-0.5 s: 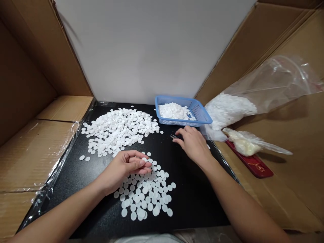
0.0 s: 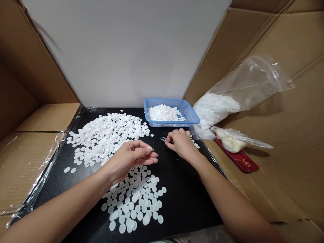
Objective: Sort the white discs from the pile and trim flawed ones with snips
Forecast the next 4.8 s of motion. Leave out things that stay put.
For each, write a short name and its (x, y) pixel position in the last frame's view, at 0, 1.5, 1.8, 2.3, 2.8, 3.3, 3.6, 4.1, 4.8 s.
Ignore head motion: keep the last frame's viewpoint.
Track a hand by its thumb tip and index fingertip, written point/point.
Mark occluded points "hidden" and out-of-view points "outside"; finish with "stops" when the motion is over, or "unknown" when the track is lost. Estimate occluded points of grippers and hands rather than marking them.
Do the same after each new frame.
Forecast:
metal thread snips: (167, 141) (155, 139) (155, 140) (156, 139) (166, 137) (157, 142) (158, 143) (158, 142) (165, 135)
white disc: (149, 149) (151, 145) (151, 145) (151, 146) (150, 149) (134, 184) hidden hidden hidden
white disc: hidden hidden hidden hidden hidden hidden (125, 165) (135, 157) (153, 147)
left hand: (153, 147)/(151, 150) (155, 144)/(154, 147) (156, 145)/(155, 148) (155, 147)/(155, 147) (155, 150)/(151, 155) (131, 183)/(132, 188) (121, 165)/(124, 166) (140, 157)/(134, 158) (154, 140)/(148, 141)
right hand: (167, 143)/(169, 144) (156, 147)/(148, 139) (156, 148)/(148, 140) (159, 142)/(152, 136) (163, 137)/(157, 132) (160, 142)/(155, 137) (161, 142)/(157, 137) (155, 146)/(154, 146) (152, 144)/(156, 148)

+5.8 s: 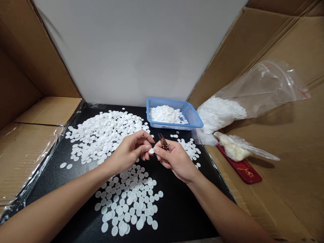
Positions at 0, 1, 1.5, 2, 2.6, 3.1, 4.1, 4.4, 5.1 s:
metal thread snips: (164, 142) (167, 144) (167, 144) (149, 173) (160, 147) (164, 150) stops
white disc: (151, 151) (153, 150) (154, 151) (141, 181) hidden hidden hidden hidden hidden
batch of white discs: (129, 200) (129, 200) (129, 200) (129, 200) (129, 200) (136, 199) (134, 186) (131, 175) (133, 176)
left hand: (154, 146)/(154, 144) (156, 149)/(156, 141) (155, 144)/(157, 140) (111, 133)/(114, 133) (79, 133)/(88, 132) outside/(126, 185) (131, 215)/(127, 176) (127, 174)/(130, 149) (133, 164)/(140, 155)
right hand: (152, 149)/(156, 152) (152, 150)/(158, 153) (152, 150)/(159, 153) (141, 181)/(142, 183) (160, 144)/(160, 144) outside/(151, 181) (136, 227)/(140, 173) (129, 179)/(126, 153) (115, 199)/(116, 166)

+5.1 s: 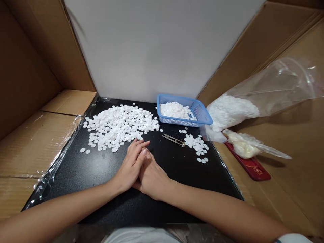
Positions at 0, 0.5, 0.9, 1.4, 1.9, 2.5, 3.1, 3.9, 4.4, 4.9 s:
batch of white discs: (143, 162) (137, 157) (136, 155) (175, 108) hidden hidden hidden hidden hidden hidden
small handful of white discs: hidden hidden hidden hidden (139, 162) (137, 159) (153, 170) (163, 112) hidden hidden
left hand: (145, 150)/(150, 144) (141, 143)/(145, 144) (130, 135)/(143, 141) (150, 165)/(157, 166) (131, 156)/(133, 153) (133, 155)/(133, 157) (147, 175)/(151, 151) (215, 240)/(226, 230) (104, 122)/(97, 113) (114, 119)/(110, 113)
right hand: (127, 181)/(128, 153) (125, 162)/(124, 149) (129, 153)/(132, 154) (172, 103)/(171, 105) (156, 137)/(154, 138) (141, 161)/(140, 165) (156, 174)/(152, 183) (157, 101)/(156, 110) (108, 123)/(110, 109) (109, 119)/(105, 118)

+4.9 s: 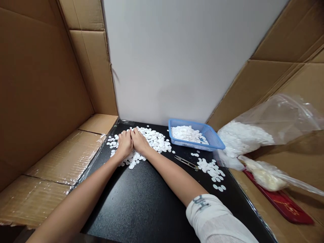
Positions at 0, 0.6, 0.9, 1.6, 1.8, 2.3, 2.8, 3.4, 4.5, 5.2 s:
batch of white discs: (132, 144) (151, 172) (155, 172) (160, 174) (159, 173) (160, 171) (162, 167) stops
left hand: (135, 137)/(132, 132) (156, 182)/(152, 163) (156, 180)/(153, 156) (154, 193)/(158, 170) (158, 187)/(160, 159) (159, 222)/(168, 187) (160, 206)/(170, 191) (155, 223)/(172, 209) (168, 190)/(169, 194) (173, 190)/(172, 193)
right hand: (131, 137)/(128, 135) (152, 183)/(146, 168) (163, 188)/(159, 165) (179, 204)/(169, 183) (166, 193)/(161, 169) (179, 213)/(169, 188) (171, 196)/(168, 192) (182, 194)/(181, 196) (181, 184)/(183, 187) (181, 193)/(184, 198)

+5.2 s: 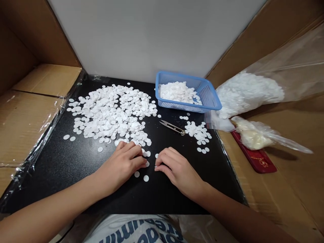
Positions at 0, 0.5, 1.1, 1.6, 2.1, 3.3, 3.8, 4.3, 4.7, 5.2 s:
white disc: hidden hidden hidden (152, 161) (178, 142) stops
left hand: (146, 162)/(145, 164) (142, 165)/(140, 169) (142, 163)/(139, 170) (140, 163)/(140, 168) (137, 164)/(137, 172) (130, 166)/(132, 169) (124, 161)/(124, 167) (110, 165)/(117, 164) (121, 176)/(131, 174) (132, 170)/(140, 167)
right hand: (155, 163)/(157, 169) (158, 167)/(154, 173) (158, 154)/(157, 159) (152, 163)/(150, 162) (179, 142)/(182, 146) (141, 169)/(140, 172) (145, 166)/(145, 168) (134, 173)/(134, 172) (149, 152)/(145, 153) (148, 158)/(151, 162)

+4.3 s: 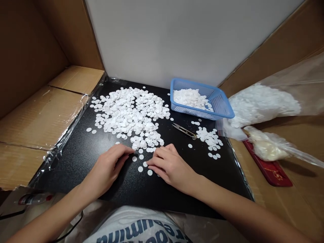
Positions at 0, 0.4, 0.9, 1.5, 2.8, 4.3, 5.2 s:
left hand: (128, 155)/(134, 155) (137, 167)/(146, 166) (147, 162)/(154, 161) (150, 165)/(159, 157) (142, 159)/(148, 150) (137, 163)/(143, 159) (138, 162)/(146, 156)
right hand: (149, 166)/(148, 166) (163, 148)/(159, 149) (162, 154)/(165, 159) (159, 154)/(160, 154) (163, 155)/(164, 157) (155, 151)/(158, 153) (171, 159)/(168, 161)

